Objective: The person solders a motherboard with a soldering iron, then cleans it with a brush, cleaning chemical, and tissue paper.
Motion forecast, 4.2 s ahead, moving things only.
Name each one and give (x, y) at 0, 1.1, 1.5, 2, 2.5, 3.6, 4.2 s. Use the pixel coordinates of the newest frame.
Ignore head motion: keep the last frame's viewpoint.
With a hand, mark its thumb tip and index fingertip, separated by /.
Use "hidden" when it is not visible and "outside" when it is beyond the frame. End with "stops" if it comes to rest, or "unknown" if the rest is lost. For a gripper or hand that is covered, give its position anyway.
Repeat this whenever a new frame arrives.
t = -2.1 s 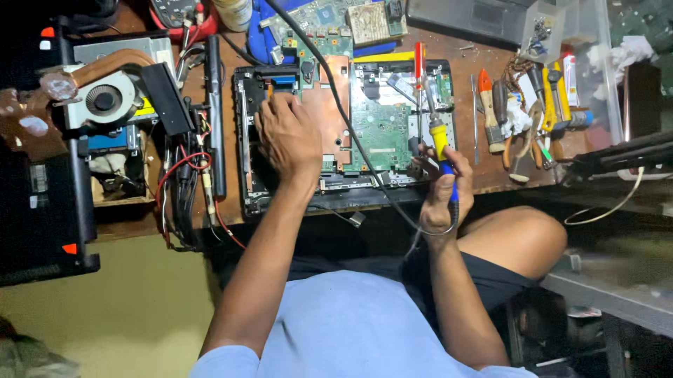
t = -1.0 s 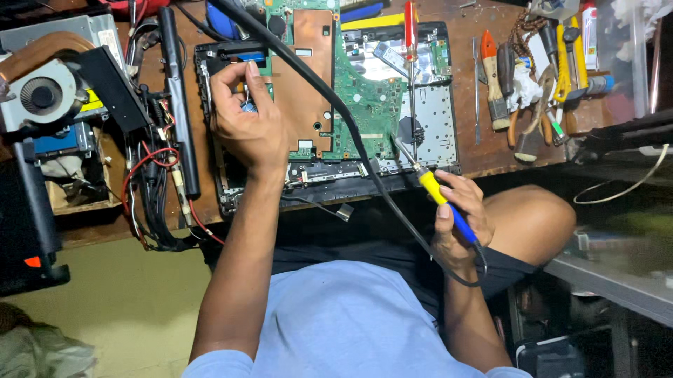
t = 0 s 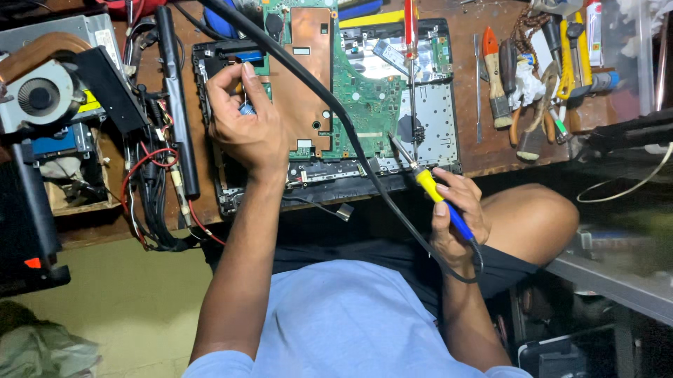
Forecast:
yellow and blue soldering iron: (429, 186) (427, 186) (428, 187) (427, 187) (428, 187) (430, 189) (459, 182)
right hand: (441, 205)/(440, 190) (437, 205)/(437, 192) (438, 205)/(438, 192) (438, 205)/(438, 192) (438, 205)/(439, 192) (440, 207)/(440, 194) (475, 208)/(470, 187)

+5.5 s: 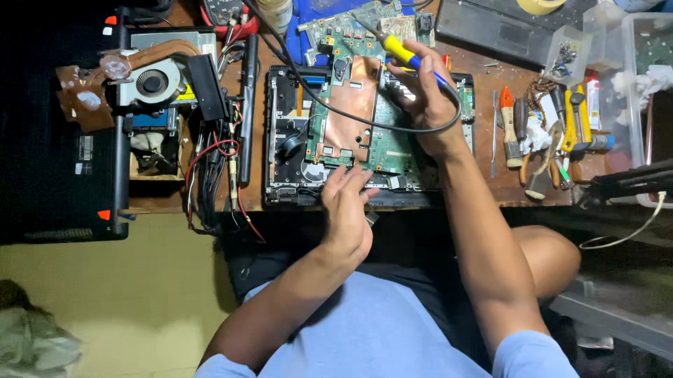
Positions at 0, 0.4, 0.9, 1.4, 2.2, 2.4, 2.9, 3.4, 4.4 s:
yellow and blue soldering iron: (400, 50) (415, 38) (473, 62) (434, 202) (405, 177) (406, 178) (403, 174) (399, 174) (396, 174)
green motherboard with copper shield: (361, 113) (364, 105) (381, 77) (383, 33) (407, 54) (414, 57) stops
left hand: (367, 175)/(348, 163) (361, 168)/(345, 169) (328, 92)/(329, 80) (317, 45)/(330, 36) (341, 53)/(361, 43) (345, 54)/(360, 44) (352, 54)/(367, 49) stops
right hand: (427, 61)/(407, 47) (445, 59)/(423, 38) (511, 96)/(482, 59) (438, 224)/(447, 202) (406, 189)/(407, 182) (407, 192)/(410, 183) (404, 189)/(405, 180) (400, 191)/(401, 181) (397, 189)/(396, 183)

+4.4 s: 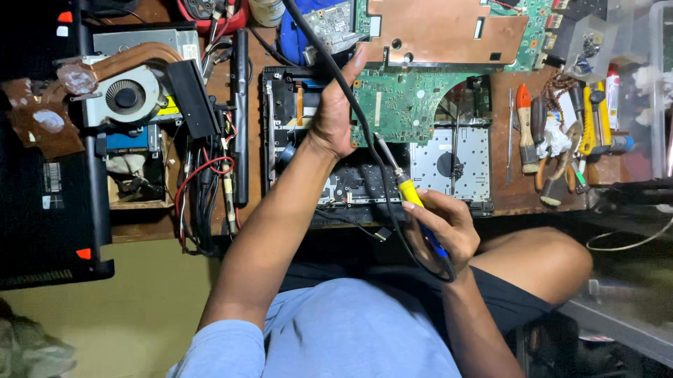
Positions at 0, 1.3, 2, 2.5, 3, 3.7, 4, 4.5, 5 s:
right hand: (411, 209)/(411, 205) (411, 219)/(411, 206) stops

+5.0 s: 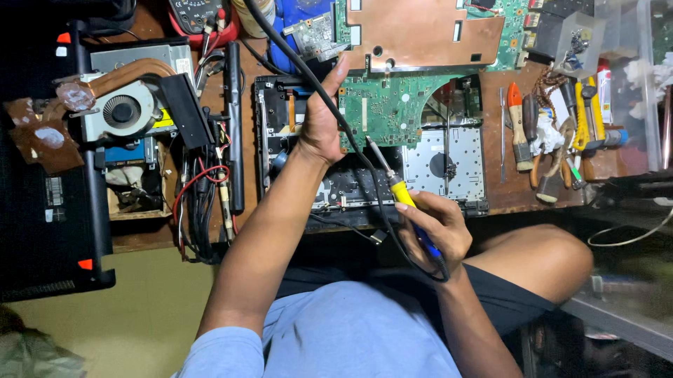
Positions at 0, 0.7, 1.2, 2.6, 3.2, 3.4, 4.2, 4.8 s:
yellow and blue soldering iron: (402, 195) (402, 197) (402, 197) (478, 199) (489, 149) (461, 114) (335, 10) outside
green motherboard with copper shield: (415, 65) (416, 65) (417, 66) (416, 67) (375, 132) (372, 132) (364, 135) (364, 135)
left hand: (342, 66)/(354, 53) (344, 64)/(353, 51) (343, 65)/(357, 51) (346, 66)/(353, 56) (320, 133)/(319, 121) (328, 136)/(298, 112) (308, 156)/(305, 136) (306, 149)/(306, 127)
right hand: (404, 225)/(404, 207) (405, 224)/(404, 208) (403, 222)/(402, 208) (474, 221)/(483, 211) (510, 168)/(511, 152) (493, 120)/(482, 107) (318, 9)/(327, 6) outside

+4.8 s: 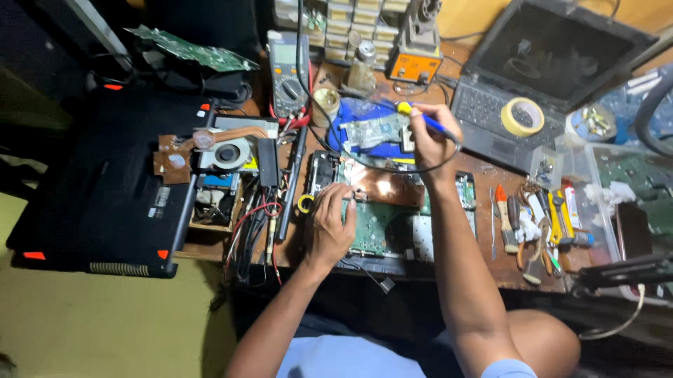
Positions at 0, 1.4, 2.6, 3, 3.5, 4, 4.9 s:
yellow and blue soldering iron: (408, 110) (431, 12) hidden hidden hidden hidden hidden
green motherboard with copper shield: (384, 204) (384, 204) (385, 197) (388, 187) (392, 186) stops
left hand: (349, 200)/(351, 185) (414, 139)/(418, 126) (355, 185)/(336, 174) (364, 185)/(332, 162) (364, 191)/(349, 163) (364, 170)/(340, 148) (367, 172)/(344, 149)
right hand: (410, 113)/(410, 111) (436, 15)/(439, 2) (420, 213)/(428, 211) (423, 204)/(446, 199) (413, 201)/(442, 192) (410, 203)/(440, 195) (405, 229)/(411, 219)

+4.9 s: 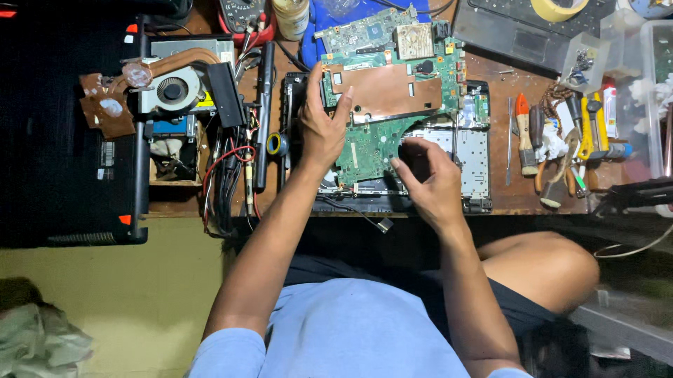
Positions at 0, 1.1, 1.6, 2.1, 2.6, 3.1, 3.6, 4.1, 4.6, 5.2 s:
green motherboard with copper shield: (385, 111) (390, 108) (386, 108) (395, 105) (384, 107) (374, 110) (373, 110) (371, 110) (379, 114) (379, 117)
wooden brush with orange-tipped handle: (525, 135) (525, 135) (526, 127) (533, 120) (530, 90) outside outside outside outside outside
left hand: (348, 91)/(316, 62) (353, 88)/(325, 60) (344, 85)/(318, 59) (357, 86)/(331, 59) (338, 82)/(313, 59) (341, 82)/(318, 56) (344, 86)/(325, 61) (342, 86)/(325, 62) (349, 91)/(328, 66) (349, 91)/(328, 66)
right hand: (398, 158)/(406, 144) (429, 153)/(434, 137) (520, 150)/(532, 144) (522, 148)/(541, 139) (489, 118)/(517, 100) outside outside outside outside outside

